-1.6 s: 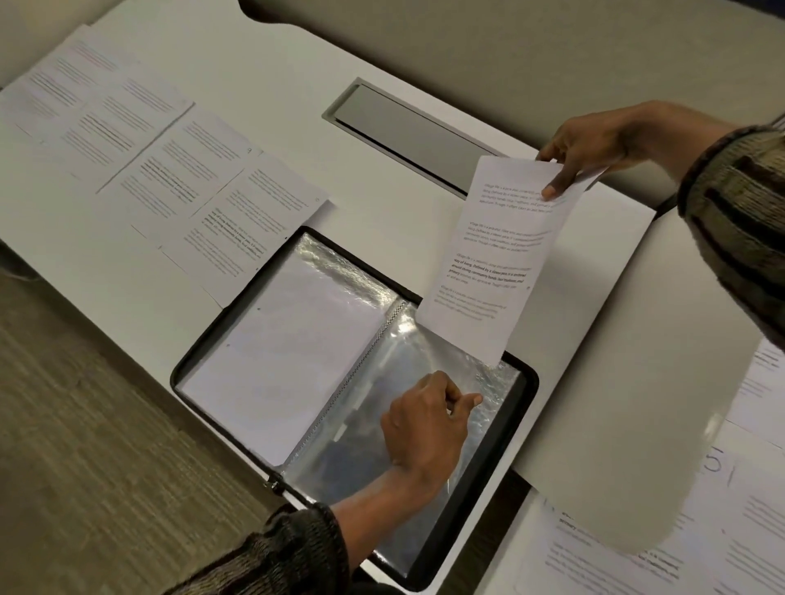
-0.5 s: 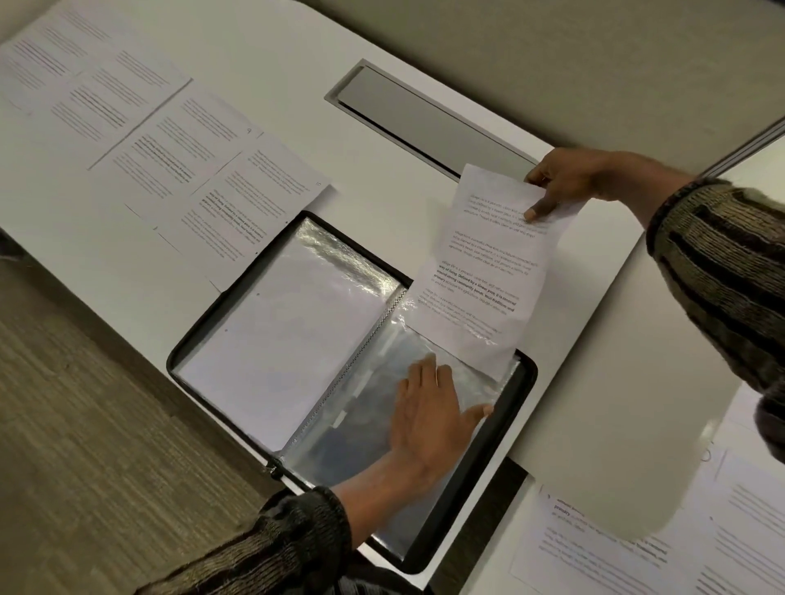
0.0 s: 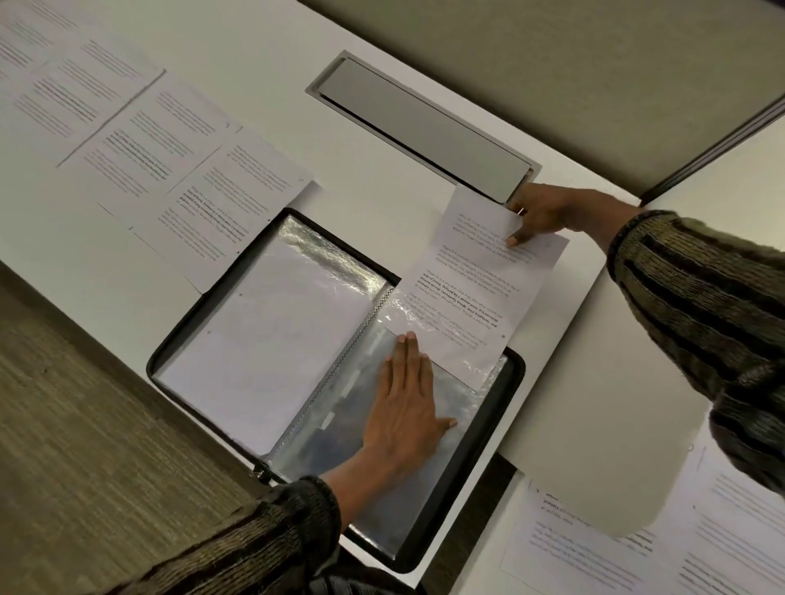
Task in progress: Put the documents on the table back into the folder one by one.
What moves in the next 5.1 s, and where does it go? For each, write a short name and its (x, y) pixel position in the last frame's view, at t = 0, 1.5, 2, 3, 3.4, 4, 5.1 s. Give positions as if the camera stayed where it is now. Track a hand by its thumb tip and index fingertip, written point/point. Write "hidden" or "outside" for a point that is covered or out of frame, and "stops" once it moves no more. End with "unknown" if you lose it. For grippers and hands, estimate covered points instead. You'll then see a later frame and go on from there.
printed sheet of paper: (471, 285) (447, 331) (428, 371) (408, 403) (400, 417) (389, 424) (349, 418)
clear plastic sleeve: (386, 423) (386, 423) (386, 423) (386, 423) (386, 423) (386, 423) (352, 417)
left hand: (457, 416)/(420, 347) (372, 474)/(327, 398) (368, 480)/(322, 400) (343, 519)/(314, 427) (331, 523)/(309, 427) (327, 482)/(326, 420) (330, 401)/(324, 401)
right hand: (508, 249)/(504, 235) (476, 275)/(472, 268) (451, 309)/(444, 299) (403, 325)/(426, 284) (396, 333)/(419, 288) (427, 359)/(454, 342) (344, 442)/(351, 421)

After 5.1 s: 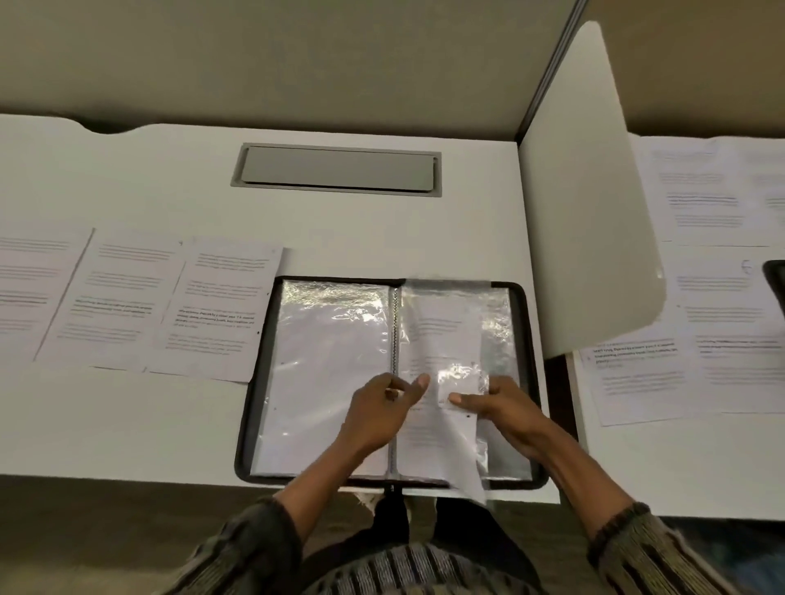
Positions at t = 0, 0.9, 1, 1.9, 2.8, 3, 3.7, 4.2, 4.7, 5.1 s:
printed sheet of paper: (439, 386) (323, 377) (325, 376) (320, 364) stops
clear plastic sleeve: (442, 383) (324, 373) (325, 372) (324, 365) stops
left hand: (426, 374)/(412, 389) (274, 400)/(262, 411) (272, 399)/(262, 409) (307, 400)/(291, 393) (1, 407)/outside outside outside outside outside outside
right hand: (451, 399)/(443, 387) (327, 469)/(324, 417) (328, 467)/(324, 415) (351, 408)/(355, 373) (32, 419)/(56, 366) outside/(11, 339) outside outside outside outside

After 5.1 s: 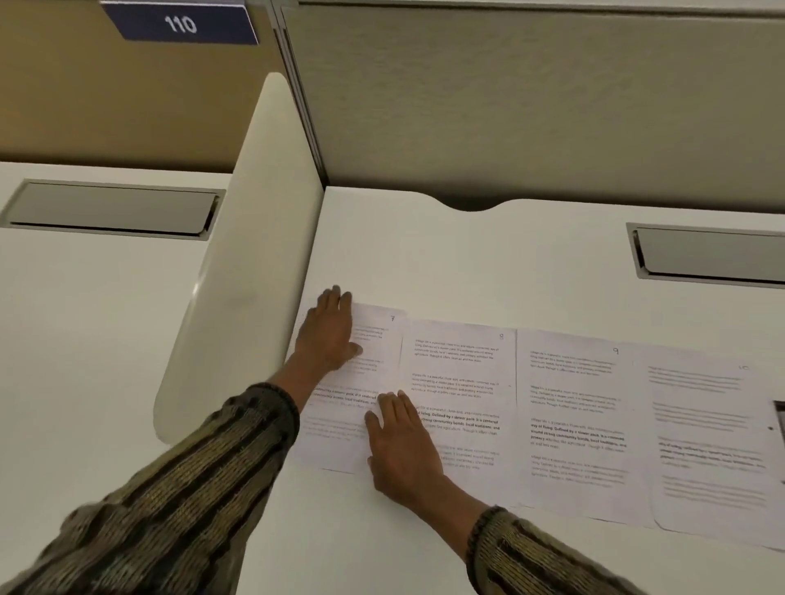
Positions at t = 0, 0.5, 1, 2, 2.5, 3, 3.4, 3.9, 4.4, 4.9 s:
printed sheet of paper: (346, 384) (337, 382) (346, 355) (724, 555) outside outside outside outside outside outside
left hand: (361, 347)/(342, 292) (354, 314)/(353, 295) (354, 281)/(356, 274) (677, 486)/(662, 465) outside outside outside outside outside outside
right hand: (375, 483)/(379, 428) (382, 470)/(380, 422) (376, 379)/(422, 340) outside/(773, 563) outside outside outside outside outside outside

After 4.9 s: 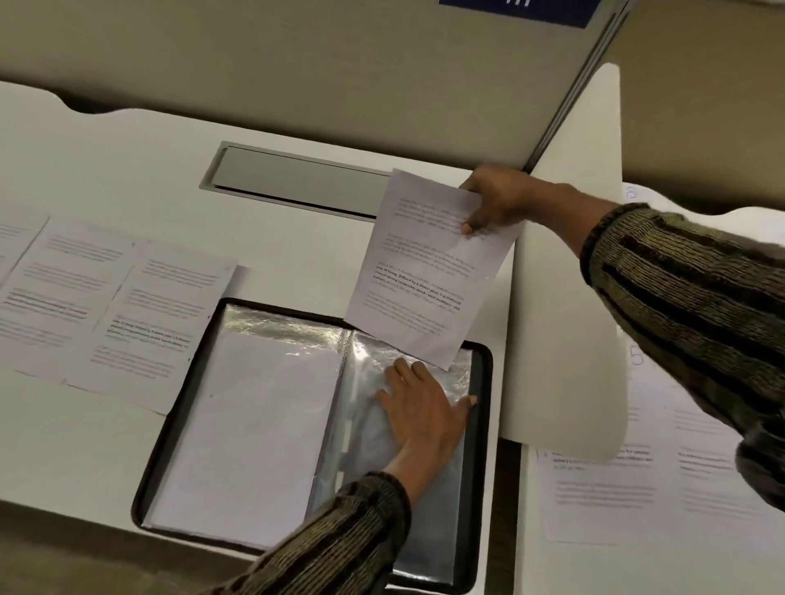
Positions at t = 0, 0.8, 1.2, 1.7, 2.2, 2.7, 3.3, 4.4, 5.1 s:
printed sheet of paper: (427, 267) (448, 243) (456, 246) (460, 256) (448, 256) (409, 275) (407, 274) (419, 301) (412, 319)
left hand: (476, 393)/(413, 369) (437, 392)/(434, 401) (415, 383)/(422, 399) (440, 387)/(422, 406) (446, 390)/(425, 408) (447, 396)/(423, 411) (461, 396)/(421, 403) (458, 450)/(408, 380) (483, 490)/(460, 409)
right hand: (464, 234)/(468, 219) (486, 210)/(493, 195) (493, 200)/(490, 188) (493, 203)/(489, 190) (476, 201)/(468, 191) (435, 223)/(428, 212) (435, 232)/(434, 219) (434, 257)/(431, 244) (421, 279)/(419, 266)

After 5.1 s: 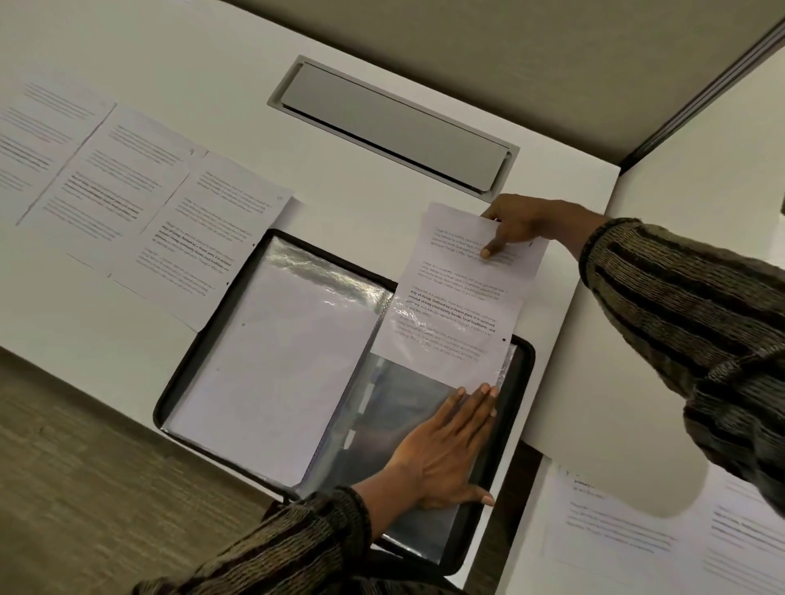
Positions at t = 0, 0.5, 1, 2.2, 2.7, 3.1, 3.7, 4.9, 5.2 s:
printed sheet of paper: (459, 297) (459, 321) (442, 360) (420, 416) (414, 428) (416, 430) (411, 431) (283, 366) (283, 365)
clear plastic sleeve: (411, 429) (411, 429) (411, 429) (411, 429) (411, 429) (411, 429) (412, 428) (285, 360) (286, 359)
left hand: (493, 491)/(489, 404) (397, 439)/(365, 370) (381, 468)/(350, 393) (351, 500)/(327, 413) (344, 502)/(327, 413) (341, 502)/(327, 415) (332, 499)/(331, 416) (204, 389)/(186, 393) (204, 386)/(183, 379)
right hand: (480, 257)/(481, 243) (485, 278)/(484, 265) (451, 308)/(462, 297) (415, 333)/(430, 315) (424, 354)/(431, 331) (437, 353)/(462, 340) (443, 419)/(474, 401) (276, 471)/(281, 415) (284, 467)/(282, 412)

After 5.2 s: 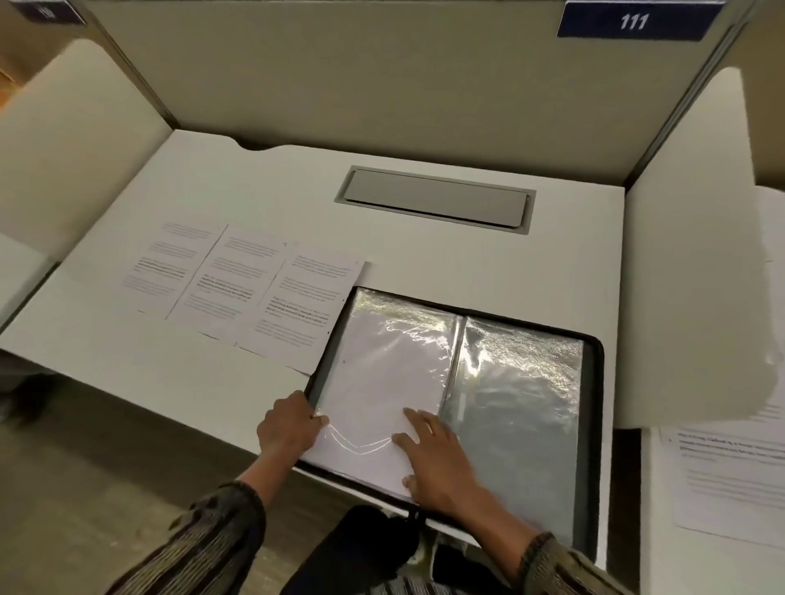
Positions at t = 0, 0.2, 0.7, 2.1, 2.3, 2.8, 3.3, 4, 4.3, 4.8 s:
printed sheet of paper: (167, 265) (167, 265) (167, 265) (167, 265) (167, 265) (170, 263) (99, 226) (239, 327) (288, 376) (368, 389)
left hand: (325, 416)/(307, 412) (325, 412)/(307, 407) (258, 441)/(245, 445) (128, 267)/(114, 264) (141, 257)/(126, 257) (146, 255)/(133, 258) (80, 207)/(84, 206) (137, 348)/(152, 339) (169, 399)/(194, 384) (245, 396)/(281, 385)
right hand: (405, 475)/(394, 427) (401, 470)/(396, 427) (306, 428)/(315, 394) (143, 307)/(164, 269) (142, 305)/(168, 270) (138, 299)/(168, 274) (142, 246)/(172, 256) (229, 352)/(262, 346) (279, 410)/(312, 403) (373, 427)/(401, 417)

